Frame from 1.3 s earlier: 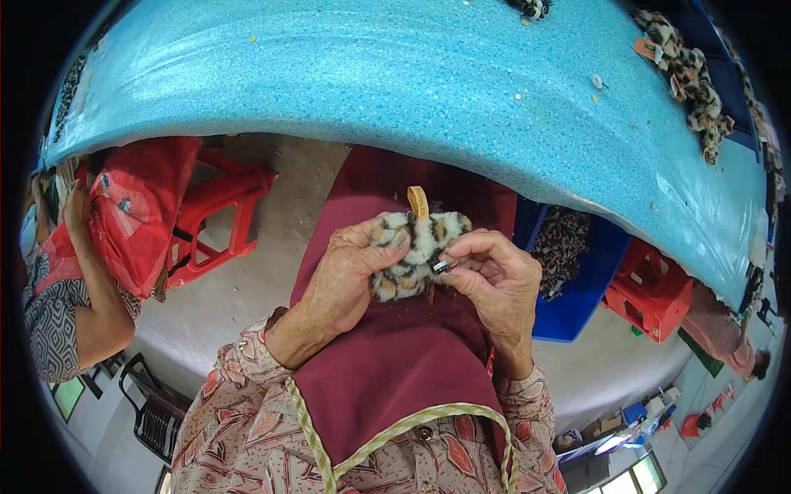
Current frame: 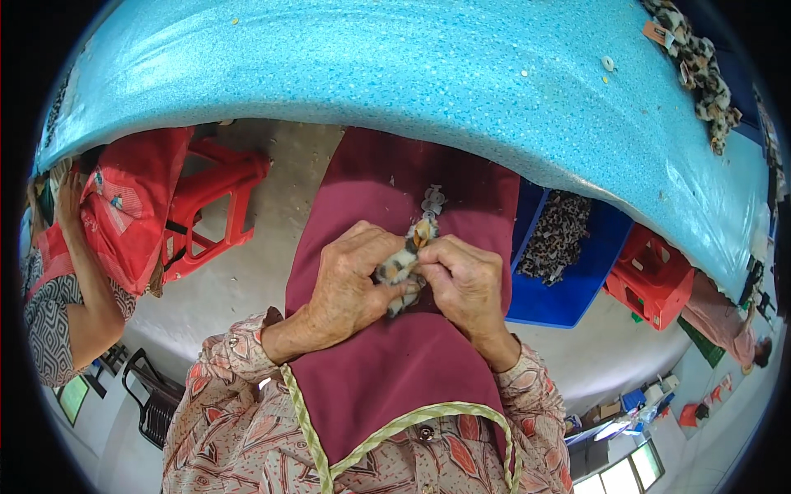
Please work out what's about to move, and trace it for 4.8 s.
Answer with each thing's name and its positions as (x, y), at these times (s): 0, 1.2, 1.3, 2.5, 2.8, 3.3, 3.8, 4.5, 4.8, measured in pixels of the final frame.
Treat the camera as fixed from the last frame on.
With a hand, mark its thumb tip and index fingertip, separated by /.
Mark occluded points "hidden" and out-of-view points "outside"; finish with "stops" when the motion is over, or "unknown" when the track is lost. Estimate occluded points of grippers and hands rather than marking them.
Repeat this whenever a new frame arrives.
leopard-print plush toy piece with tan loop: (405, 266) (375, 354) (376, 353) (391, 359) (390, 359) (389, 360) (391, 358) (391, 347) (389, 343)
small white plastic washer: hidden hidden hidden hidden hidden (435, 223) (388, 330) (384, 320) (384, 317)
left hand: (410, 284)/(408, 249) (370, 350)/(374, 337) (372, 351)/(376, 338) (386, 355)/(386, 345) (382, 354)/(385, 344) (382, 360)/(379, 348) (369, 355)/(380, 350) (376, 341)/(379, 334) (377, 337)/(379, 327)
right hand: (423, 262)/(424, 259) (395, 374)/(395, 367) (400, 372)/(400, 365) (439, 223)/(436, 215) (440, 226)/(435, 216) (442, 229)/(442, 218) (402, 316)/(386, 312) (391, 312)/(385, 315) (393, 318)/(388, 316)

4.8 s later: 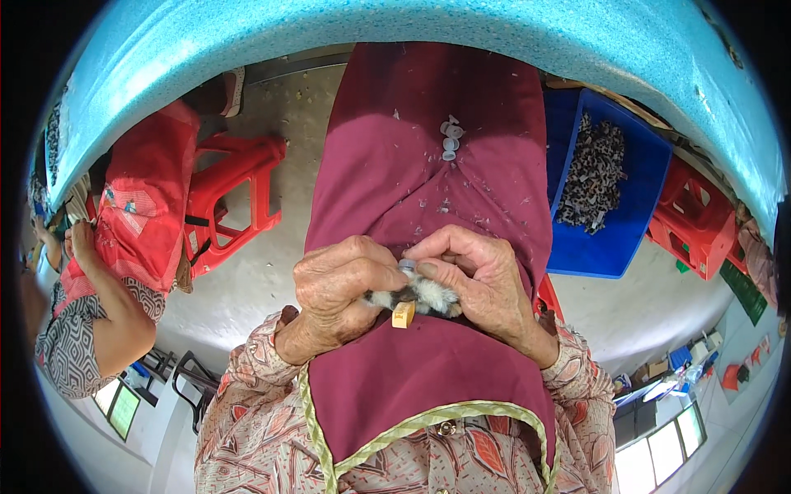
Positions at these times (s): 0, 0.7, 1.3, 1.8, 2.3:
leopard-print plush toy piece with tan loop: (414, 295) (403, 294) (424, 231) (426, 214) (426, 231)
left hand: (400, 290)/(399, 276) (406, 299)/(398, 261) (409, 233)/(406, 221) (417, 228)/(429, 176) (439, 240)/(451, 205)
right hand: (416, 265)/(410, 263) (425, 281)/(426, 268) (421, 252)/(420, 226) (461, 197)/(468, 188) (456, 179)/(462, 170)

